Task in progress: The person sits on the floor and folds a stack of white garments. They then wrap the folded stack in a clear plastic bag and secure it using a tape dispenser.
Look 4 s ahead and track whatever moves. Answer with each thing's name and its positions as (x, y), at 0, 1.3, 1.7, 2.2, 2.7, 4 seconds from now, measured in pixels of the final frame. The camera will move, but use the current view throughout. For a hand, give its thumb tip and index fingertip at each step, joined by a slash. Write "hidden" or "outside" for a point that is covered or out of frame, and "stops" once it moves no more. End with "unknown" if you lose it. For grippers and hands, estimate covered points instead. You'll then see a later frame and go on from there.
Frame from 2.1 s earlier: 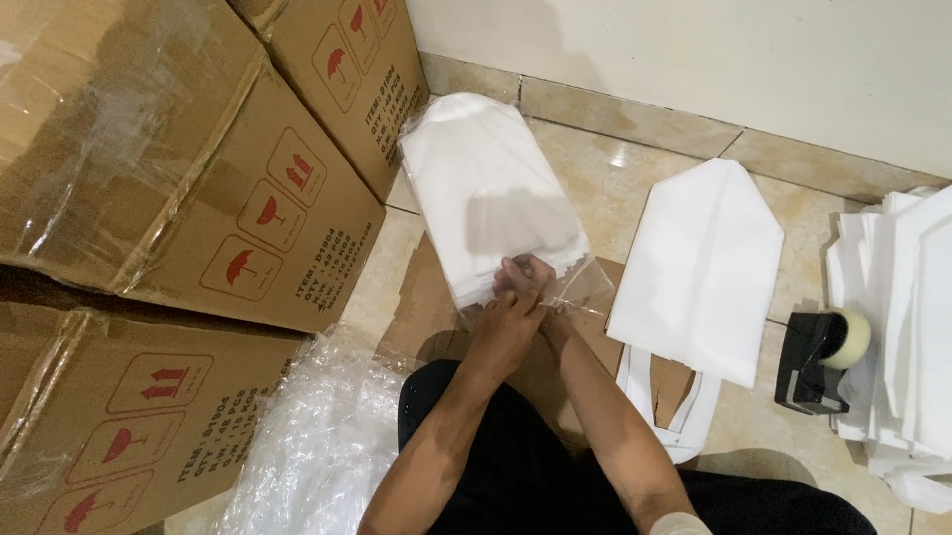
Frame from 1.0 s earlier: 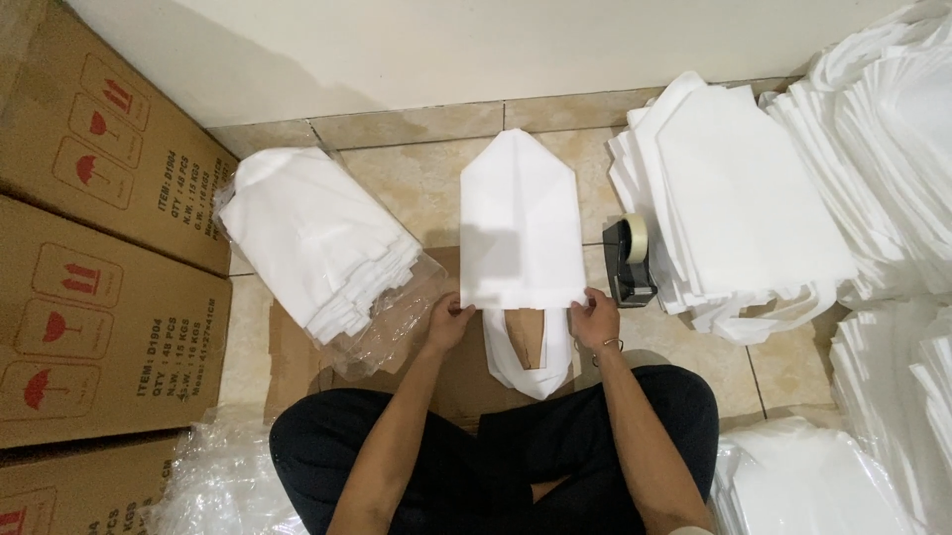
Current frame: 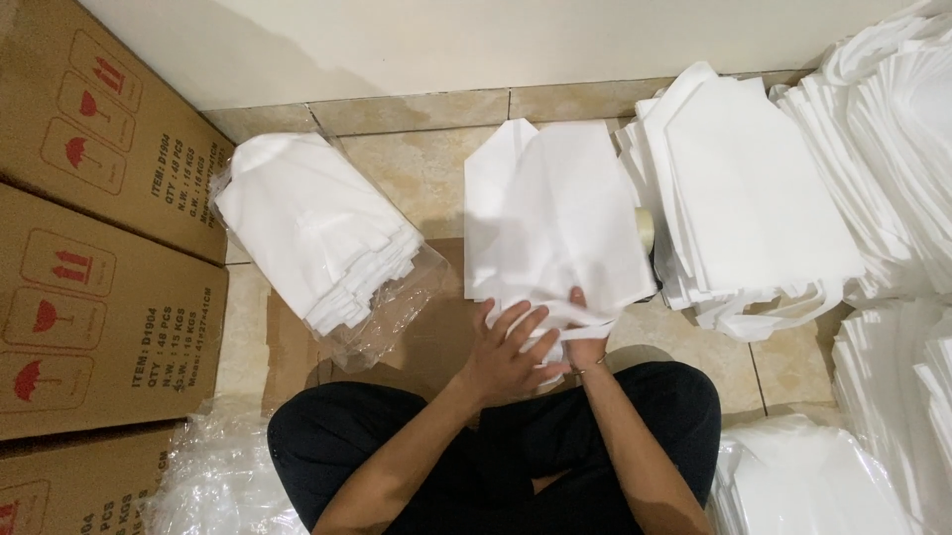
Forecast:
white fabric tote bag: (565, 230) (525, 253) (521, 252) (523, 251) (512, 234) (414, 382)
clear plastic bag of folded white totes: (327, 241) (327, 241) (327, 241) (327, 241) (327, 241) (305, 237)
left hand: (565, 369)/(558, 332) (510, 319)/(487, 298) (512, 311)/(485, 296) (508, 317)/(502, 294) (523, 323)/(517, 293) (341, 313)/(345, 273)
right hand: (577, 289)/(586, 275) (570, 292)/(629, 287) (561, 310)/(591, 294) (554, 320)/(575, 282) (523, 342)/(518, 297) (539, 445)/(527, 422)

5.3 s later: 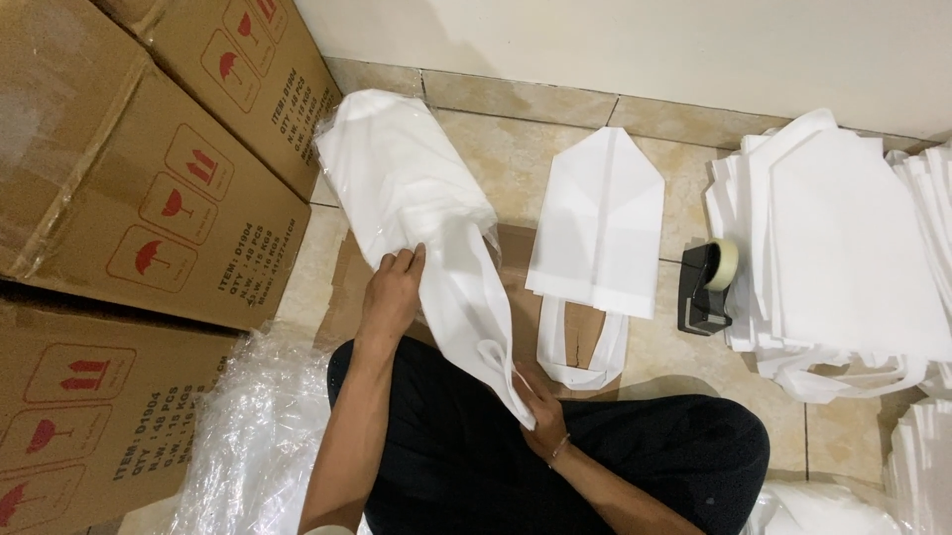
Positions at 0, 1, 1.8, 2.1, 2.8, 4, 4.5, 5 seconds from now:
white fabric tote bag: (466, 297) (460, 316) (466, 316) (465, 318) (463, 296) (474, 305) stops
left hand: (411, 279)/(422, 244) (386, 274)/(391, 245) (380, 270)/(386, 252) (368, 273)/(379, 262) (402, 276)/(406, 266) (484, 243)/(485, 230) stops
right hand: (518, 399)/(513, 375) (516, 379)/(516, 367) (530, 373)/(537, 358) (531, 377)/(538, 357) (518, 363)/(524, 347) (541, 346)/(543, 331) (535, 346)/(534, 328) (536, 347)/(535, 327)

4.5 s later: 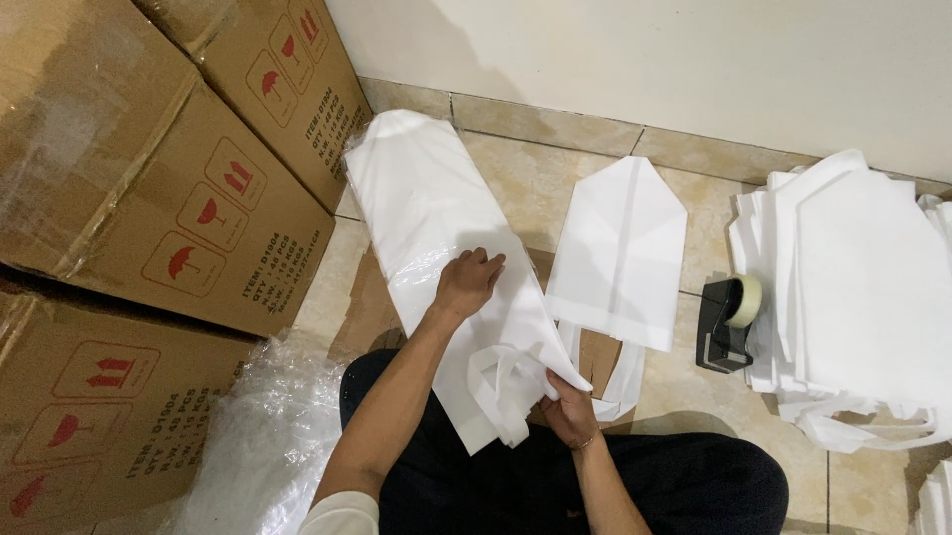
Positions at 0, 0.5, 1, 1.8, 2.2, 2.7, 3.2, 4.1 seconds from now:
white fabric tote bag: (488, 327) (488, 328) (493, 337) (473, 312) (463, 297) (456, 278) stops
right hand: (549, 372)/(549, 354) (549, 373)/(549, 352) (565, 335)/(566, 324) (510, 274)/(509, 274) (510, 277)/(509, 270) (486, 257)/(502, 246) (552, 358)/(563, 357) (483, 365)/(478, 362)

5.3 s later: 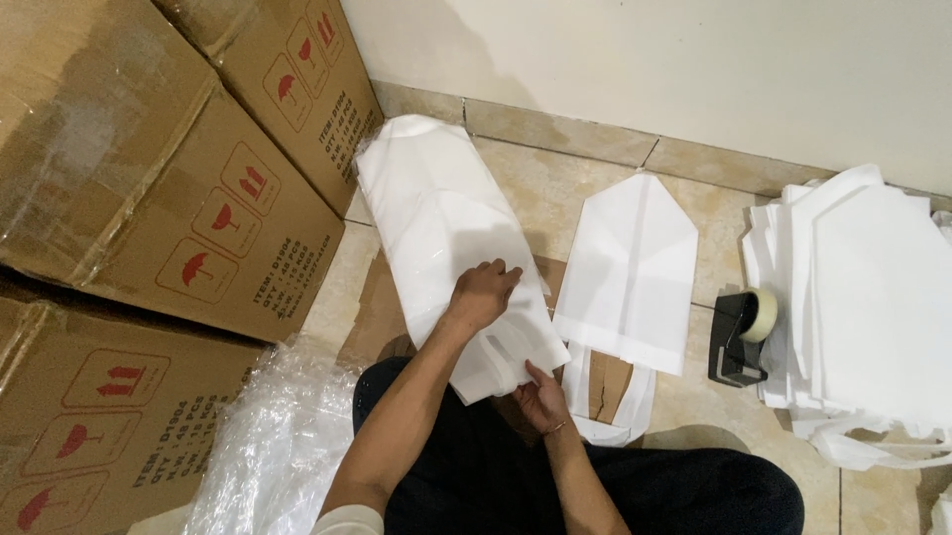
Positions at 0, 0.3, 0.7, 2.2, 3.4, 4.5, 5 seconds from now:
clear plastic bag of folded white totes: (443, 215) (444, 216) (445, 215) (446, 215) (445, 214) (434, 205) (428, 197)
left hand: (512, 281)/(517, 282) (513, 282)/(519, 278) (512, 282)/(520, 279) (505, 284)/(513, 275) (507, 284)/(516, 279) (451, 279)/(443, 252) (502, 274)/(503, 277)
right hand: (528, 356)/(520, 353) (539, 363)/(533, 355) (517, 346)/(514, 334) (538, 350)/(535, 357) (526, 367)/(520, 373) (447, 284)/(452, 272) (431, 240)/(455, 206)

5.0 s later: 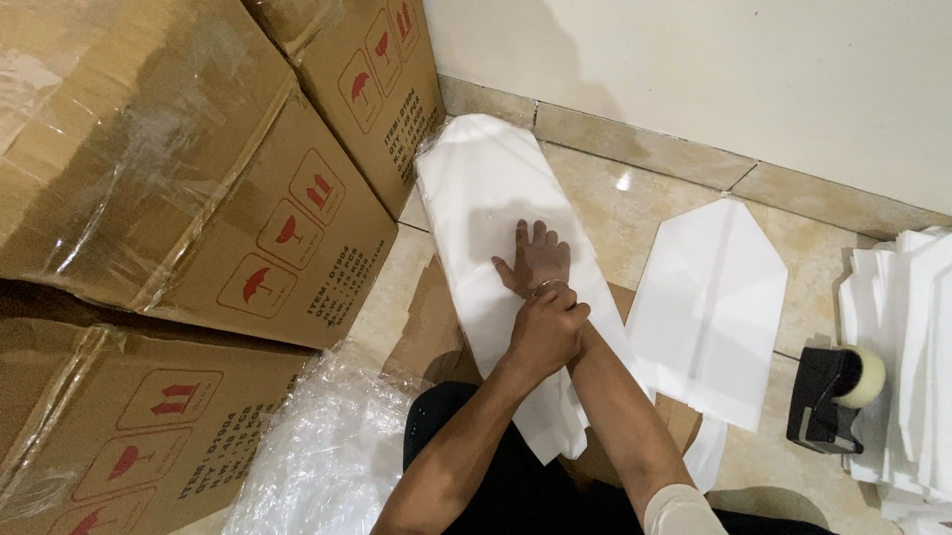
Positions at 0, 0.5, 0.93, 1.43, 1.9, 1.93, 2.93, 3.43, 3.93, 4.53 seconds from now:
white fabric tote bag: (535, 320) (534, 321) (535, 319) (534, 318) (536, 320) (536, 320) (538, 320) (537, 318) (549, 324) (553, 329)
clear plastic bag of folded white totes: (503, 220) (501, 221) (500, 221) (500, 221) (504, 223) (503, 224) (512, 238) stops
left hand: (577, 315)/(579, 318) (576, 310)/(579, 310) (581, 318)/(585, 317) (584, 321)/(588, 322) (582, 322)/(585, 320) (580, 322)/(582, 322) (574, 324)/(572, 334) (577, 324)/(575, 333) (571, 332)/(571, 335) (509, 343)/(528, 326)
right hand: (494, 262)/(522, 225) (489, 260)/(526, 232) (508, 254)/(523, 255) (520, 245)/(520, 227) (553, 359)/(555, 339) (565, 367)/(569, 343) (589, 423)/(589, 414) (571, 418)/(582, 392) (570, 423)/(579, 388) (572, 414)/(570, 391)

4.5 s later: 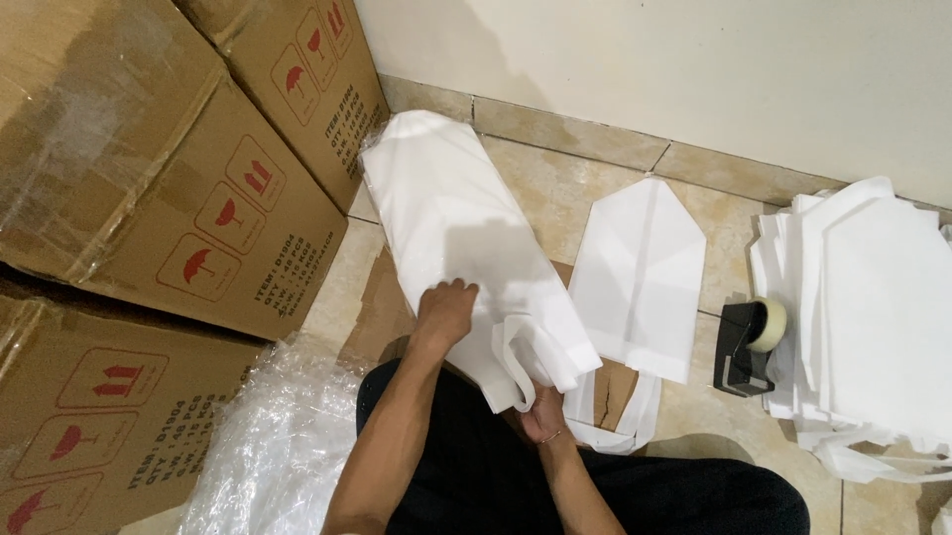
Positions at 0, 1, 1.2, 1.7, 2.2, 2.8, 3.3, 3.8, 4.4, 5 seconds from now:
white fabric tote bag: (494, 294) (470, 264) (468, 257) (466, 235) (466, 250) (459, 219) (456, 218) (456, 215) (450, 213) (448, 209)
clear plastic bag of folded white totes: (454, 213) (451, 212) (453, 212) (456, 213) (453, 219) (456, 216) (452, 213) (445, 201) stops
left hand: (454, 310)/(472, 294) (445, 313)/(446, 315) (449, 316)/(451, 317) (439, 308)/(442, 304) (426, 330)/(428, 320) (453, 333)/(455, 300) (500, 299)/(504, 294) (498, 290)/(504, 285) (501, 292)/(504, 289) (489, 295)/(491, 285)
right hand: (515, 371)/(515, 352) (476, 340)/(485, 336) (471, 335)/(477, 331) (491, 299)/(489, 298) (461, 324)/(480, 308) (453, 301)/(464, 297) (484, 279)/(485, 278) (476, 271)/(476, 273) (480, 250)/(473, 253) (480, 245)/(484, 251)

